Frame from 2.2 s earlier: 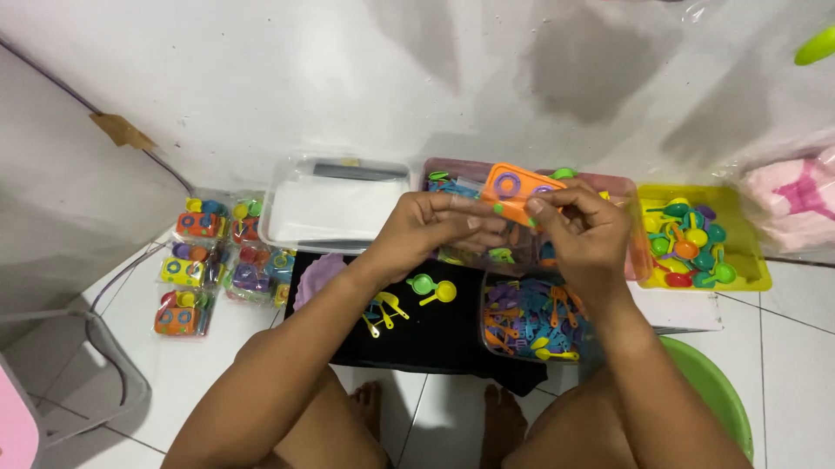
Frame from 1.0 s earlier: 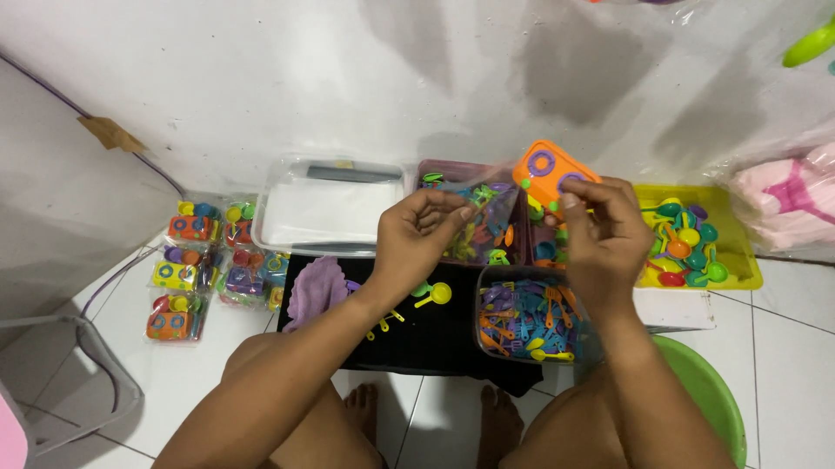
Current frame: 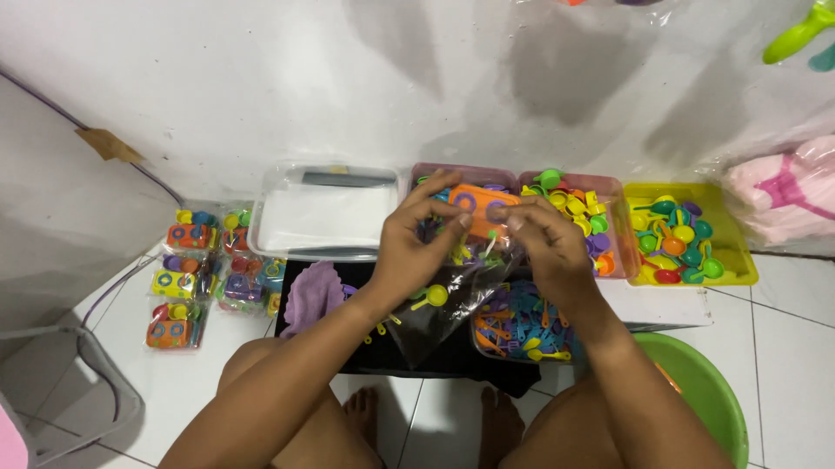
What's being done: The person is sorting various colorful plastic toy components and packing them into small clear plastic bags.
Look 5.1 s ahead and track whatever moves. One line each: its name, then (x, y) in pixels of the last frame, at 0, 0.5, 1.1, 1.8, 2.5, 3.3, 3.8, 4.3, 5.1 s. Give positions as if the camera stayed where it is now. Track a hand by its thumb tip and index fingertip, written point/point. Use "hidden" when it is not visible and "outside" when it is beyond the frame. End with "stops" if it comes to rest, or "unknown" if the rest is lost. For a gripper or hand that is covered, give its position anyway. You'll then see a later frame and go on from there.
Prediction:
orange toy stove: (484, 211) (536, 167) (509, 198) (495, 210) (501, 225) (489, 227) (472, 193) (474, 195) (472, 223)
clear plastic bag: (450, 293) (487, 221) (478, 235) (468, 240) (483, 239) (491, 222) (472, 183) (473, 192) (473, 207)
left hand: (469, 221)/(467, 215) (466, 220)/(460, 216) (463, 220)/(463, 219) (465, 212)/(464, 207) (466, 217)/(477, 206) (478, 253)/(482, 234) (469, 222)/(468, 207) (467, 226)/(467, 208) (455, 214)/(461, 197)
right hand: (513, 220)/(494, 213) (555, 190)/(573, 164) (540, 213)/(552, 205) (503, 232)/(516, 192) (507, 220)/(513, 198) (539, 213)/(530, 198) (468, 338)/(485, 313) (553, 199)/(562, 183) (507, 198)/(508, 199)

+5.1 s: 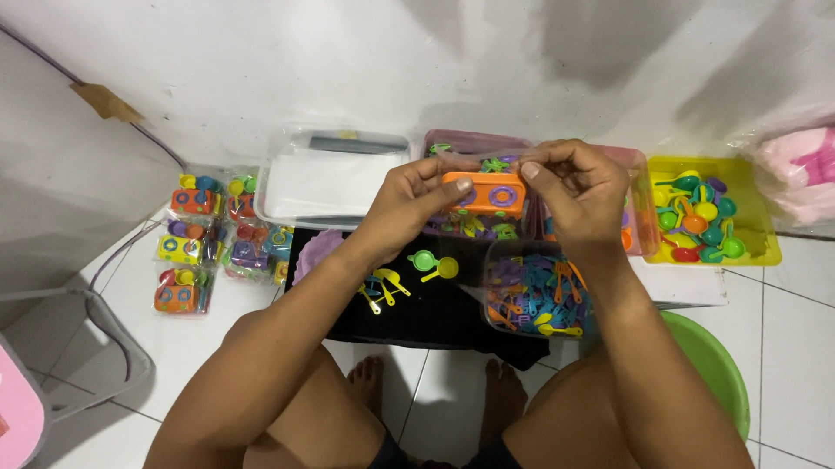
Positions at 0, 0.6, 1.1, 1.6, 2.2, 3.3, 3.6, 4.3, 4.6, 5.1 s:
orange toy stove: (485, 194) (484, 191) (496, 187) (498, 199) (495, 204) (468, 224) (461, 229) (391, 177) (391, 198) (398, 204)
clear plastic bag: (488, 177) (485, 180) (497, 179) (502, 177) (497, 177) (500, 170) (470, 206) (393, 155) (394, 154) (400, 159)
small blue toy utensils: (370, 289) (370, 289) (370, 289) (370, 289) (370, 289) (370, 289) (370, 289) (370, 289) (365, 276) (387, 271)
left hand: (468, 184)/(475, 167) (467, 176)/(474, 163) (480, 234)/(483, 182) (481, 237)/(487, 209) (484, 235)/(489, 203) (488, 221)/(494, 189) (493, 221)/(476, 153) (380, 132)/(387, 121) (383, 135)/(392, 121) (397, 134)/(411, 128)
right hand: (524, 167)/(526, 169) (506, 180)/(507, 170) (535, 163)/(531, 158) (547, 163)/(544, 157) (526, 173)/(528, 173) (442, 222)/(489, 171) (511, 179)/(487, 170) (418, 260)/(417, 253) (384, 292)/(369, 282) (383, 272)/(385, 274)

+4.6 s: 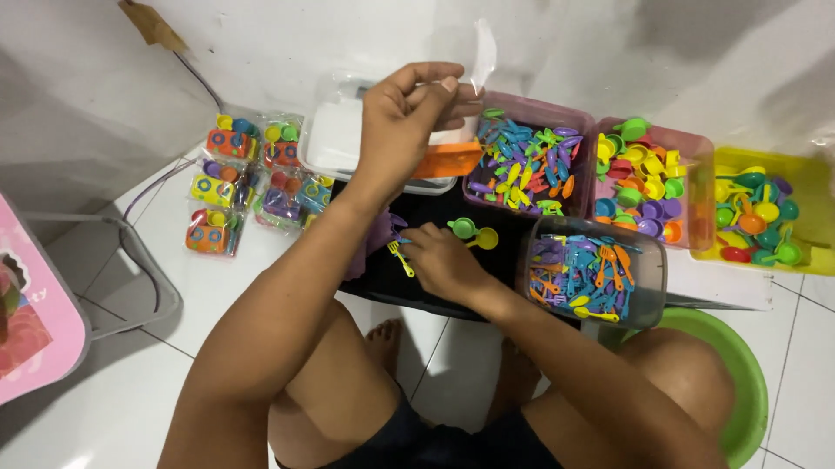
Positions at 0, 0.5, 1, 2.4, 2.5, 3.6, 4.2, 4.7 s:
orange toy stove: (446, 160) (452, 167) (454, 167) (518, 213) (514, 208) (513, 219) (494, 215) (497, 219)
clear plastic bag: (457, 111) (462, 117) (467, 121) (550, 153) (552, 153) (552, 170) (549, 161) (547, 170)
small blue toy utensils: (402, 240) (425, 238) (450, 236) (609, 170) (625, 150) (624, 162) (678, 117) (660, 125)
left hand: (449, 88)/(460, 73) (464, 89)/(479, 84) (468, 96)/(480, 90) (527, 143)/(548, 134) (530, 142)/(550, 136) (536, 160)/(556, 133) (532, 161)/(532, 149) (536, 161)/(537, 151)
right hand: (415, 258)/(401, 246) (418, 238)/(418, 239) (453, 240)/(452, 230) (597, 163)/(600, 153) (646, 141)/(634, 132) (639, 135)/(604, 161) (661, 134)/(652, 125) (634, 143)/(655, 122)

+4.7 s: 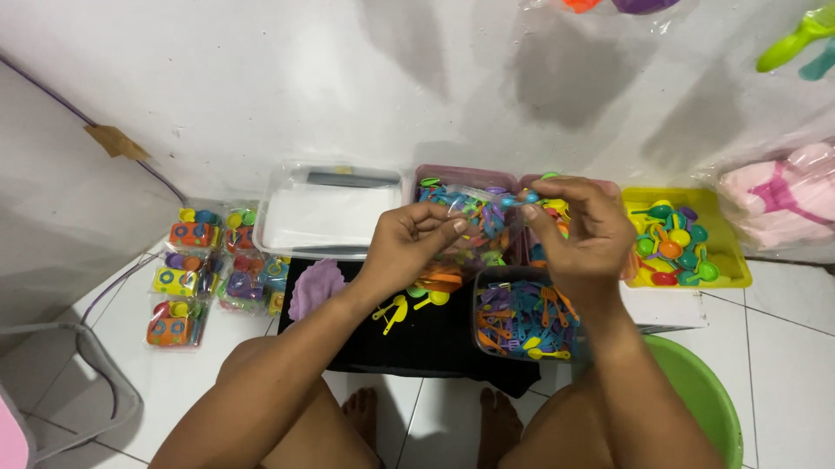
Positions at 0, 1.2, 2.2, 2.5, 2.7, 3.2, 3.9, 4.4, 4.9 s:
orange toy stove: (438, 278) (447, 279) (457, 283) (455, 286) (454, 285) (457, 286) (466, 282) stops
clear plastic bag: (470, 232) (475, 230) (476, 224) (476, 222) (475, 218) (476, 218) (487, 201) stops
small blue toy utensils: (518, 199) (486, 221) (488, 219) (484, 221) (486, 221) (488, 220) (486, 219) stops
left hand: (461, 225)/(462, 216) (455, 222)/(462, 211) (472, 257)/(483, 247) (469, 253)/(481, 241) stops
right hand: (529, 204)/(539, 187) (504, 212)/(521, 172) (512, 203)/(514, 193) (504, 209)/(507, 195) (501, 208)/(502, 198) (503, 210)/(506, 195) (501, 207)/(508, 207) stops

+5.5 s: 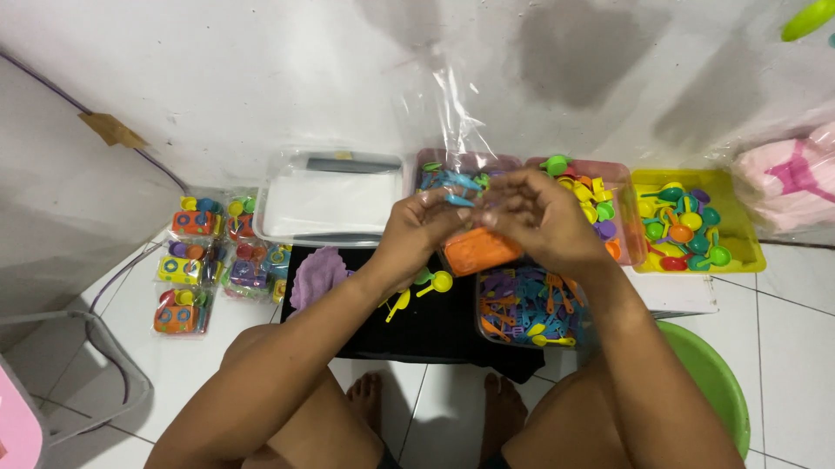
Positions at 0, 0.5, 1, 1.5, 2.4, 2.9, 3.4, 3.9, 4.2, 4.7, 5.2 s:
orange toy stove: (480, 250) (483, 230) (470, 223) (480, 214) (488, 207) (484, 209) (476, 211) (482, 217) stops
clear plastic bag: (454, 159) (437, 143) (443, 154) (450, 129) (457, 170) (449, 171) (448, 169) (444, 174) (441, 183) (428, 197) (435, 188)
small blue toy utensils: (461, 191) (462, 179) (448, 194) (453, 180) (456, 188) (459, 196) (454, 198) (463, 203) (464, 209) (465, 225) (468, 223)
left hand: (469, 213)/(471, 196) (447, 185)/(454, 174) (448, 184)/(450, 167) (447, 194)/(439, 175) (448, 197)/(448, 190) (450, 196)/(449, 186) (441, 190)/(442, 179) (451, 199)/(448, 190) (458, 208)/(451, 194) (465, 215)/(457, 209) (461, 208)/(449, 199)
right hand: (486, 221)/(491, 185) (490, 218)/(493, 191) (479, 208)/(482, 188) (483, 207)/(495, 171) (484, 206)/(492, 167) (481, 210)/(489, 169) (492, 191)/(487, 175) (493, 183)/(482, 169) (489, 188)/(479, 175) stops

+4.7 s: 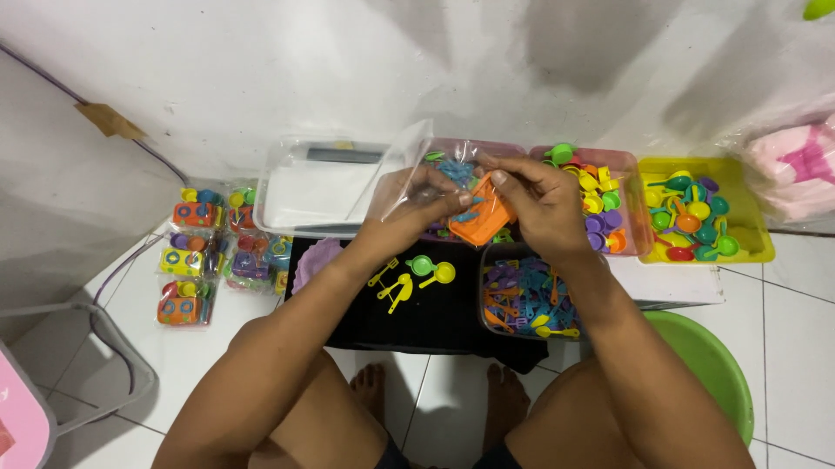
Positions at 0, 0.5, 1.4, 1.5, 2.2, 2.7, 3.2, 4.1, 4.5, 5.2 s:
orange toy stove: (483, 211) (486, 207) (478, 212) (478, 211) (398, 217) (388, 202) (382, 197) (451, 249) (449, 232) (451, 247)
clear plastic bag: (431, 180) (438, 170) (448, 178) (448, 172) (395, 174) (378, 162) (371, 153) (453, 196) (457, 183) (463, 198)
small blue toy utensils: (468, 208) (472, 207) (465, 220) (465, 223) (383, 222) (374, 213) (373, 210) hidden hidden hidden
small purple toy utensils: hidden hidden hidden hidden (358, 268) (372, 273) (386, 279) (481, 198) (527, 173) (507, 178)
left hand: (468, 199)/(460, 192) (464, 192)/(453, 182) (467, 193)/(456, 158) (469, 193)/(456, 156) (386, 138)/(405, 118) (355, 134)/(378, 110) (359, 127)/(385, 110) (468, 192)/(481, 174) (452, 177)/(469, 135) (457, 182)/(478, 158)
right hand: (491, 175)/(482, 161) (496, 173)/(486, 159) (481, 189)/(489, 160) (485, 184)/(489, 161) (442, 249)/(442, 230) (363, 285)/(355, 268) (396, 291)/(399, 283) (483, 205)/(492, 176) (534, 178)/(542, 145) (521, 184)/(520, 179)

